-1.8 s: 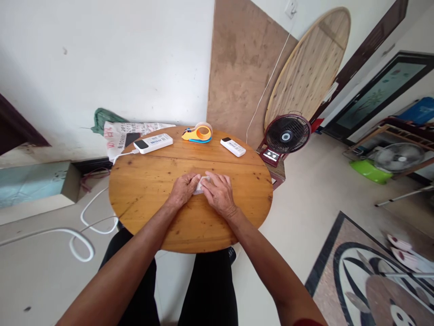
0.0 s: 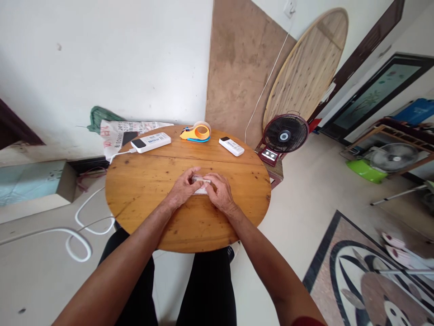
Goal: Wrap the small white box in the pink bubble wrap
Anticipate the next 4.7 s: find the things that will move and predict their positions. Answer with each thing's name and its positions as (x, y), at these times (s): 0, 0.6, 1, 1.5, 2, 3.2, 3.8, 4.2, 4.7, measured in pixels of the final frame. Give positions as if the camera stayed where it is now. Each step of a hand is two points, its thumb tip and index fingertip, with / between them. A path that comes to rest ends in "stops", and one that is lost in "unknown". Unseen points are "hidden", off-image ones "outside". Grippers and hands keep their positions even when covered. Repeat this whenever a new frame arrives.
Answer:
left hand: (205, 182)/(200, 169) (205, 183)/(201, 169) (205, 182)/(202, 169) (203, 178)/(200, 173) (201, 180)/(199, 171) (192, 172)/(189, 169) (191, 174)/(191, 171) (190, 175)/(189, 171) (197, 177)/(195, 175)
right hand: (207, 184)/(203, 179) (207, 185)/(201, 178) (205, 184)/(200, 176) (207, 181)/(204, 174) (205, 183)/(202, 176) (215, 178)/(209, 174) (215, 178)/(209, 177) (214, 179)/(209, 177) (209, 182)/(203, 181)

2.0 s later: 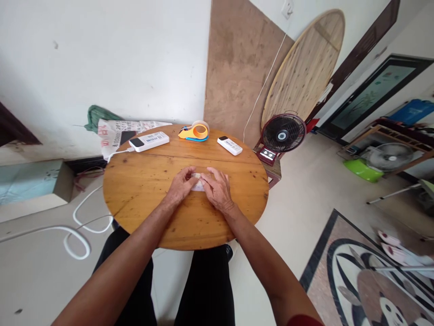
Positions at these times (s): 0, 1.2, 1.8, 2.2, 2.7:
left hand: (199, 178)/(197, 170) (190, 171)/(188, 168) (189, 173)/(189, 170) (188, 173)/(188, 170) (195, 175)/(194, 174)
right hand: (203, 181)/(200, 175) (213, 176)/(207, 173) (213, 176)/(207, 175) (212, 177)/(207, 175) (207, 180)/(202, 180)

